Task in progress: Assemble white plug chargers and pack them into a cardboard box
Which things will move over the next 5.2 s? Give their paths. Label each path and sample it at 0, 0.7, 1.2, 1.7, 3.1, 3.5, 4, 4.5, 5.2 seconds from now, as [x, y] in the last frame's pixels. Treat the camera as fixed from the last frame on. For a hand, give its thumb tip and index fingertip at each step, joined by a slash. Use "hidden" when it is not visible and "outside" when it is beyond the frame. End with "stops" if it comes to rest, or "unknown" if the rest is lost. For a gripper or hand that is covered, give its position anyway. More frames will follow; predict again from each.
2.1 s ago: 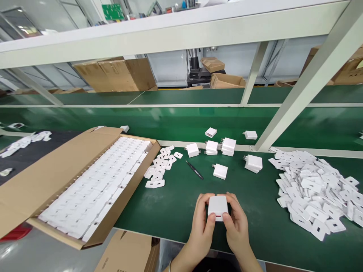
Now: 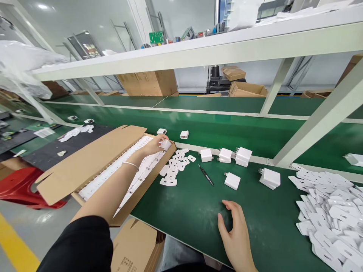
white plug charger: [184, 134] [203, 135] [209, 144] [217, 155] [219, 170] [219, 170] [219, 170] [219, 170] hidden
white plug charger: [162, 131] [162, 131] [190, 128] [218, 152] [222, 164] [222, 164] [222, 164] [222, 164] hidden
cardboard box filled with chargers: [122, 174] [122, 174] [122, 174] [122, 174] [122, 174] [122, 174] [124, 173] [118, 168] [111, 166]
left hand: [165, 149]/[168, 141] [206, 138]/[200, 133] [192, 133]/[189, 130] [215, 160]/[222, 154] [53, 264]/[56, 262] [50, 209]/[50, 210] [49, 188]/[52, 180] [42, 168]/[51, 166] [38, 172]/[42, 176]

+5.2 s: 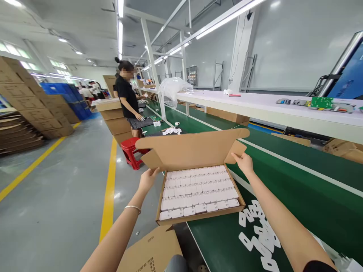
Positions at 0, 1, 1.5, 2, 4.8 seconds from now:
cardboard box filled with chargers: [198, 189] [198, 191] [199, 191] [199, 191] [201, 204]
left hand: [159, 166]/[159, 169] [166, 178]/[164, 178] [168, 180]/[165, 179] [166, 183]/[166, 172] [169, 190]/[174, 201]
right hand: [231, 153]/[234, 154] [227, 166]/[230, 168] [225, 171]/[226, 170] [226, 171]/[224, 163] [228, 179]/[228, 188]

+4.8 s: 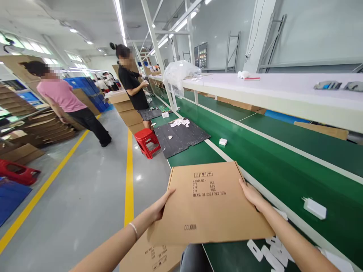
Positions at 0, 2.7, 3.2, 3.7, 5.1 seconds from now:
cardboard box filled with chargers: [209, 202] [200, 201] [195, 185] [202, 173] [198, 166]
left hand: [177, 187]/[182, 197] [169, 184]/[176, 199] [165, 168]/[166, 180] [170, 142]/[179, 151] [158, 145]/[171, 151]
right hand: [239, 177]/[238, 185] [234, 174]/[234, 184] [237, 184]/[239, 198] [257, 163]/[248, 175] [259, 162]/[247, 167]

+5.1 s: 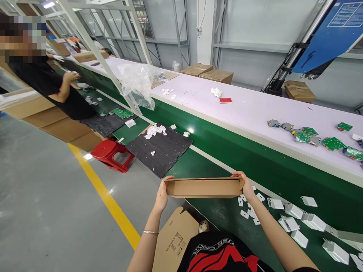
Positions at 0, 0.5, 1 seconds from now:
left hand: [163, 181]/[172, 178] [163, 182]/[172, 178] [163, 189]/[171, 181]
right hand: [241, 172]/[234, 175] [240, 171]/[235, 178] [241, 184]/[234, 179]

